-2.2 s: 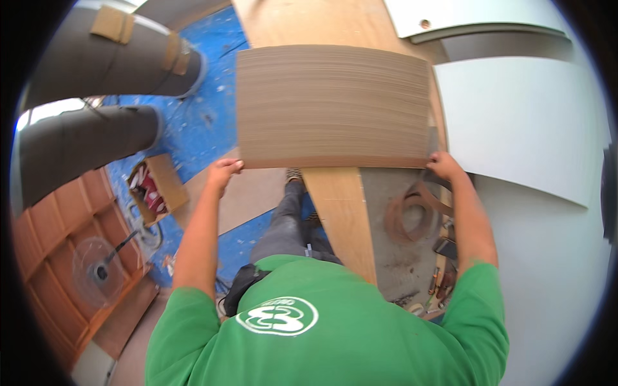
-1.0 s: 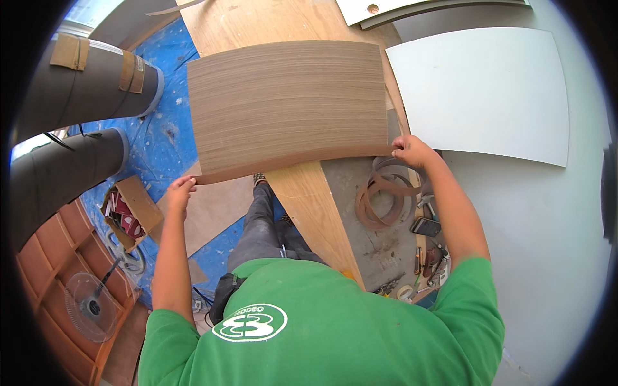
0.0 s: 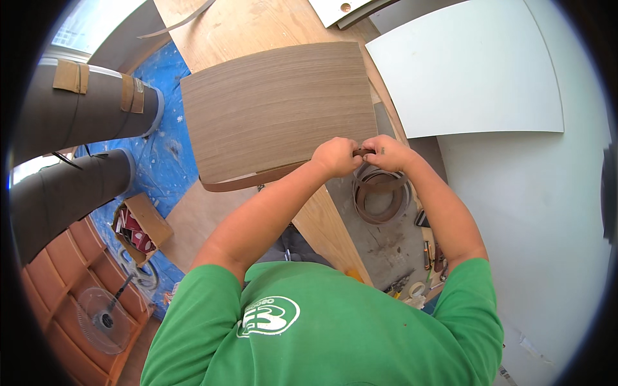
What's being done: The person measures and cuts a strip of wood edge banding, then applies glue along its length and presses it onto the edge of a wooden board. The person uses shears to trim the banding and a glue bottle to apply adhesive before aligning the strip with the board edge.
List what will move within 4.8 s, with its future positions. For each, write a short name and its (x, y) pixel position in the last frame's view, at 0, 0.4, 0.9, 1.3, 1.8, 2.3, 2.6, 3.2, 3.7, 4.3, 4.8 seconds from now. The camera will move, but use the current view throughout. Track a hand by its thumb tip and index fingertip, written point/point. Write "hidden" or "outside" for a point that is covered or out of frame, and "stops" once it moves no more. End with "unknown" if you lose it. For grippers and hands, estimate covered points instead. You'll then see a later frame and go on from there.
brown edge banding strip: (280, 174) (288, 169) (329, 185) (277, 195) (239, 196) (268, 207) (273, 190) (276, 157) (282, 164) (282, 163) (289, 162)
coiled roll of brown edge banding: (380, 195) (380, 195) (375, 202) (361, 207) (377, 213) (380, 202) (378, 199) (374, 196) stops
left hand: (358, 159)/(351, 157) (357, 158)/(348, 158) (321, 190)/(305, 191) (241, 220)/(230, 221) (153, 244)/(143, 243) (153, 228)/(150, 228) (166, 214)/(162, 216) (185, 180)/(183, 184) (196, 188)/(195, 191) stops
right hand: (368, 160)/(365, 156) (390, 156)/(390, 145) (386, 182)/(385, 164) (343, 172)/(342, 165) (337, 210)/(339, 210) (396, 195)/(399, 189) (395, 176)/(399, 173) (385, 146)/(392, 145) (390, 148)/(396, 146) (390, 148)/(394, 146) (391, 149)/(391, 145)

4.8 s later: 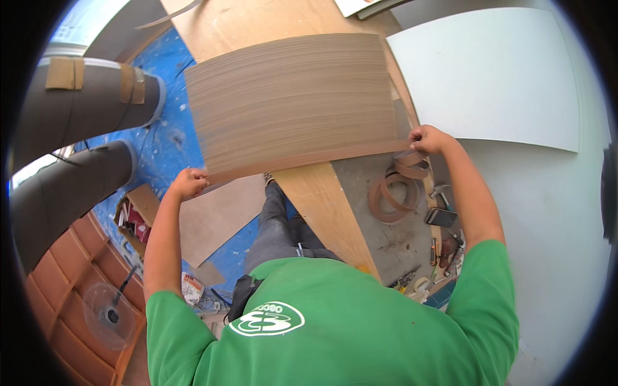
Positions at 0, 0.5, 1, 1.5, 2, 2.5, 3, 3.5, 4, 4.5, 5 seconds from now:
brown edge banding strip: (309, 157) (305, 155) (303, 155) (308, 160) (330, 256) (315, 243) (320, 257) (324, 252) (321, 254) (337, 227) (328, 222)
coiled roll of brown edge banding: (394, 196) (394, 196) (394, 196) (394, 196) (400, 203) (401, 208) (394, 204) (397, 206) (398, 213) (396, 211) (394, 207)
yellow and black shears: (404, 280) (404, 280) (404, 280) (404, 280) (404, 280) (404, 280) (404, 280) (400, 278) (406, 285) (371, 283) (359, 271)
left hand: (207, 183)/(208, 181) (206, 183)/(207, 182) (205, 183)/(207, 182) (202, 196)/(202, 198) (273, 273)/(280, 265) (362, 246)/(356, 246) (339, 230)/(336, 234) (344, 227)/(342, 231) (341, 231)/(336, 238) (336, 232)/(331, 233) (329, 225)/(325, 229)
right hand: (412, 148)/(411, 143) (404, 142)/(405, 137) (402, 142)/(405, 139) (407, 153)/(406, 150) (389, 239)/(385, 230) (372, 247)/(367, 237) (434, 262)/(444, 244) (385, 278)/(407, 280) (398, 286)/(398, 276) (367, 298)/(362, 285) (354, 291)/(349, 276)

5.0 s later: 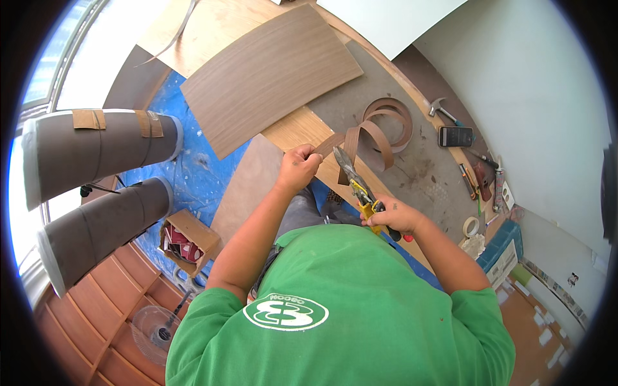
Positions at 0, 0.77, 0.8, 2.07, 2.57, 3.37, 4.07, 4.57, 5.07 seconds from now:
yellow and black shears: (363, 193) (356, 195) (356, 195) (351, 192) (351, 187) (350, 185) stops
left hand: (319, 157)/(317, 162) (317, 161)/(320, 163) (317, 161)/(320, 163) (321, 163)/(324, 155) (321, 160)/(324, 150) (320, 158)/(324, 150) (316, 158)/(316, 168) stops
right hand: (366, 221)/(359, 208) (360, 219)/(362, 209) (360, 219)/(362, 208) (360, 221)/(363, 204) (360, 216)/(364, 199) (361, 214)/(366, 202) (361, 211)/(367, 198) (357, 211)/(363, 198) (355, 211)/(361, 198)

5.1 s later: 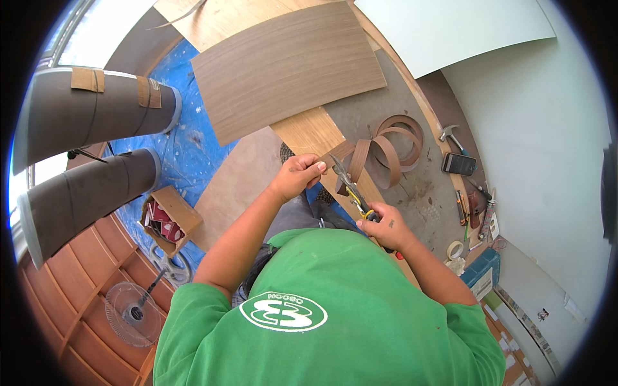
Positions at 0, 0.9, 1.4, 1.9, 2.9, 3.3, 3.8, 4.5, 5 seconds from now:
brown edge banding strip: (323, 162) (327, 162) (303, 185) (315, 222) (299, 204) (316, 213) (353, 223) (423, 283) (300, 291)
yellow and black shears: (356, 196) (396, 208) (433, 218) (423, 217) stops
amber glue bottle with red cap: (398, 255) (398, 255) (398, 255) (398, 255) (443, 287) stops
left hand: (325, 164)/(322, 175) (330, 167)/(328, 170) (310, 182)/(306, 179) (326, 206)/(319, 206) (310, 182)/(303, 184) (327, 194)/(320, 196) (374, 210)/(373, 185) (420, 291)/(447, 256) (313, 281)/(321, 254)
right hand: (358, 225)/(363, 211) (386, 230)/(391, 214) (417, 224)/(432, 216) (404, 219)/(430, 212) (433, 263)/(434, 266) (432, 270)/(433, 274) (405, 253)/(398, 252) (400, 300)/(389, 288) (302, 316)/(301, 312)

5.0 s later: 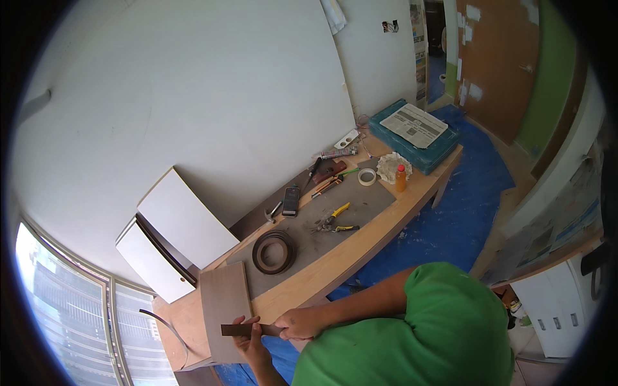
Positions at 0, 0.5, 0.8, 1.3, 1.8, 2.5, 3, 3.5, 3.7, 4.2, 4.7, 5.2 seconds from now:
brown edge banding strip: (251, 330) (296, 330) (323, 314) (379, 288) (398, 282) (396, 275) (375, 294) (385, 307) (389, 304) (421, 296) (426, 300) (434, 296)
left hand: (255, 324)/(240, 316) (284, 321)/(276, 314) (307, 305)/(297, 298) (351, 280)/(345, 274) (366, 272)/(354, 263) (383, 286)/(386, 272) (408, 296)/(400, 282) (361, 303)/(352, 294) (360, 303)/(352, 294) (416, 304)/(424, 287) (424, 310)/(434, 291) (449, 312)/(435, 293)
right hand: (282, 337)/(291, 337) (320, 341)/(331, 341) (353, 324)/(363, 324) (405, 296)/(412, 298) (422, 286)/(426, 290) (423, 283)/(427, 287) (414, 299)/(416, 305) (417, 305)/(420, 309) (420, 302)/(423, 306) (414, 296)/(419, 300) (422, 301)/(415, 300) (421, 301)/(424, 294)

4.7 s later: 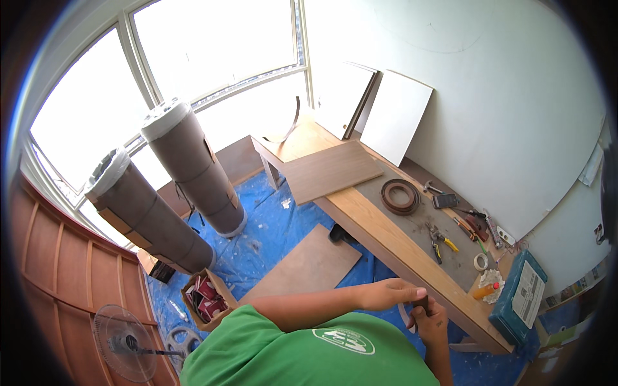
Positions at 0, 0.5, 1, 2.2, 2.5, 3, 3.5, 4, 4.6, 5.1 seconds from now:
brown edge banding strip: (418, 306) (420, 313) (418, 310) (415, 257) (415, 283) (410, 271) (404, 279) (400, 283) (396, 275) (396, 273)
left hand: (423, 294)/(429, 309) (422, 317)/(426, 311) (420, 320)/(421, 310) (421, 286)/(425, 279) (417, 286)/(422, 275) (414, 270)/(421, 254) (407, 259)/(415, 245) (398, 256)/(403, 234) (393, 241)/(392, 226) (383, 217)/(391, 232)
right hand: (413, 306)/(408, 305) (410, 308)/(413, 313) (411, 304)/(413, 310) (416, 294)/(408, 305) (412, 292)/(404, 303) (410, 299)/(402, 308) (406, 303)/(400, 313) stops

